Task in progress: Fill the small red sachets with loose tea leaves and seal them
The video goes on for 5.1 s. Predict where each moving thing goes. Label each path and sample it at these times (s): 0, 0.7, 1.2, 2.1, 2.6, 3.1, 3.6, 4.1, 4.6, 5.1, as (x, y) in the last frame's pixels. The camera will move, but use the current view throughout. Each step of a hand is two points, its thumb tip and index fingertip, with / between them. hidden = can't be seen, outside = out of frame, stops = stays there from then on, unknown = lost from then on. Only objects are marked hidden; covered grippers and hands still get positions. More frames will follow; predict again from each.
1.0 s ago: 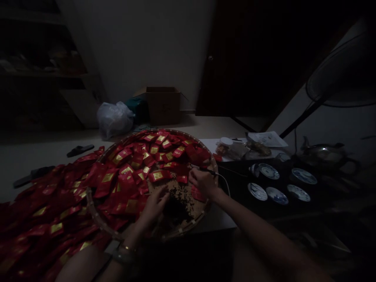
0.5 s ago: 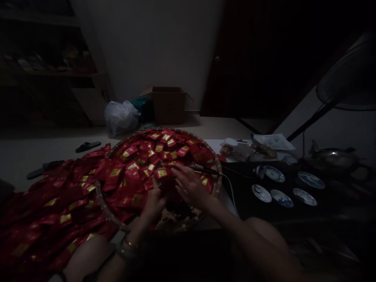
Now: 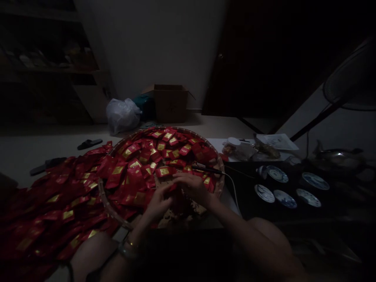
red tea sachet: (177, 198) (176, 196) (174, 195) (168, 190) (167, 194) (165, 198) (167, 196) (169, 199) (169, 193) (171, 193)
left hand: (178, 194)/(179, 185) (176, 191)/(176, 188) (174, 186)/(176, 189) (175, 198)/(173, 178) (168, 196)/(175, 189) (166, 193)/(170, 193) (164, 191)/(169, 184) (173, 198)/(177, 193) (163, 191)/(170, 188) (174, 191)/(176, 192)
right hand: (180, 182)/(174, 184) (180, 184)/(173, 174) (177, 189)/(176, 191) (173, 199)/(177, 204) (175, 208)/(174, 213) (172, 210)/(165, 203) (185, 220)/(173, 190) (179, 212)/(169, 204) (186, 184)/(184, 179) (173, 182)/(173, 175)

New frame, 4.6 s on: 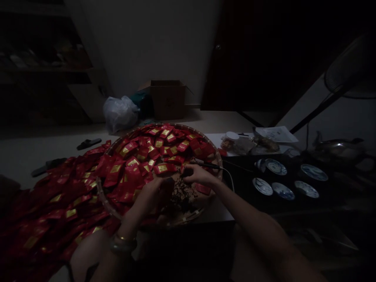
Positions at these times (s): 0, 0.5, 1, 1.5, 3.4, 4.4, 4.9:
red tea sachet: (166, 190) (168, 190) (165, 194) (165, 195) (167, 200) stops
left hand: (161, 188)/(167, 185) (170, 187)/(173, 188) (167, 192)/(171, 192) (165, 193)/(169, 193) (163, 194)/(169, 190) (169, 201)/(170, 182) (171, 201)/(173, 194)
right hand: (182, 181)/(181, 176) (169, 179)/(169, 172) (166, 189)/(161, 180) (171, 191)/(168, 195) (178, 186)/(172, 183) unknown

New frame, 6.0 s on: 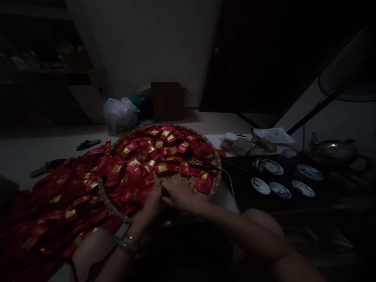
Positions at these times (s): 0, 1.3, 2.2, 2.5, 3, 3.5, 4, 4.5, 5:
red tea sachet: (166, 199) (170, 200) (168, 203) (169, 208) (169, 209) (172, 203) (171, 194) (171, 191) (170, 191)
left hand: (166, 199)/(168, 195) (169, 193)/(171, 181) (162, 206)/(166, 199) unknown
right hand: (165, 199)/(162, 191) (172, 192)/(170, 193) (175, 209)/(171, 197) (175, 213)/(171, 203) (175, 212)/(179, 208) unknown

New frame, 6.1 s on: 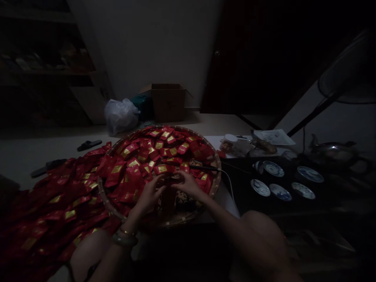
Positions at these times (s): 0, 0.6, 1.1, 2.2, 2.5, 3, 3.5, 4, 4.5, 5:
left hand: (165, 186)/(168, 176) (169, 183)/(171, 184) (171, 187)/(173, 181) (169, 181)/(171, 183) (172, 187)/(173, 182) (173, 196)/(174, 186) (173, 194)/(173, 186) (172, 194)/(172, 188) (165, 191)/(165, 192) (165, 196)/(172, 191)
right hand: (171, 186)/(171, 175) (169, 185)/(173, 181) (170, 185)/(170, 183) (169, 185)/(171, 184) (169, 181)/(171, 181) (178, 192)/(174, 191) (175, 190)/(172, 188) (174, 190)/(173, 192) (183, 190)/(181, 185) (175, 195)/(173, 193)

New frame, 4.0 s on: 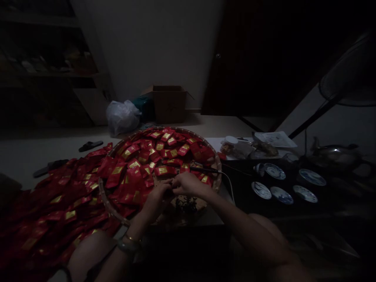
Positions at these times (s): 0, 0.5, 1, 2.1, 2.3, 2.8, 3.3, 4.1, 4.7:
red tea sachet: (169, 193) (165, 192) (168, 197) (170, 202) (170, 202) (166, 197) (166, 194) (162, 188) (164, 192)
handheld heat sealer: (205, 169) (205, 169) (205, 169) (205, 169) (205, 169) (205, 169) (205, 169) (202, 169) (171, 185)
left hand: (172, 195)/(172, 189) (165, 193)/(165, 194) (165, 198)/(172, 192) (171, 191)/(173, 193) (170, 190)/(173, 190) (171, 197)/(172, 190) (173, 204)/(173, 197) (172, 197)/(170, 191) (173, 201)/(172, 194)
right hand: (174, 191)/(173, 193) (183, 192)/(181, 187) (175, 197)/(174, 195) (167, 190)/(169, 185) (169, 188)/(173, 188) (166, 188)/(168, 187) (162, 193)/(161, 187) (201, 171)/(202, 165) (171, 195)/(166, 182)

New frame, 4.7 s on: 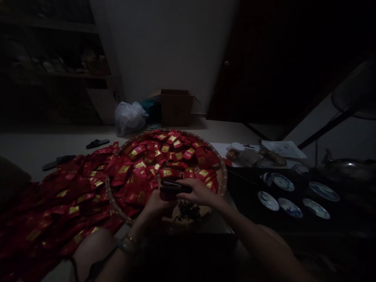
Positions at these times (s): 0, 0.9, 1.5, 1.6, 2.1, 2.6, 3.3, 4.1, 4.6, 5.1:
red tea sachet: (169, 193) (169, 192) (169, 193) (169, 194) (169, 193) (168, 193) (169, 199) (157, 188) (143, 179) hidden
handheld heat sealer: (177, 187) (180, 188) (178, 187) (178, 187) (177, 187) (176, 187) (198, 192) stops
red tea sachet: (189, 174) (189, 174) (189, 174) (189, 174) (189, 174) (189, 174) (189, 174) (189, 174) (188, 169) (186, 165)
left hand: (178, 203)/(177, 196) (178, 197)/(177, 195) (178, 197)/(178, 194) (178, 197)/(177, 194) (177, 197)/(177, 195) (178, 197)/(177, 193) (169, 186)/(170, 186) (149, 174)/(147, 187) (137, 164)/(137, 170) (163, 169)/(165, 165)
right hand: (176, 198)/(172, 184) (180, 198)/(175, 183) (177, 194)/(173, 184) (177, 194)/(173, 184) (177, 194)/(173, 184) (176, 194)/(173, 185) (197, 195)/(193, 185) (191, 169)/(193, 166) unknown

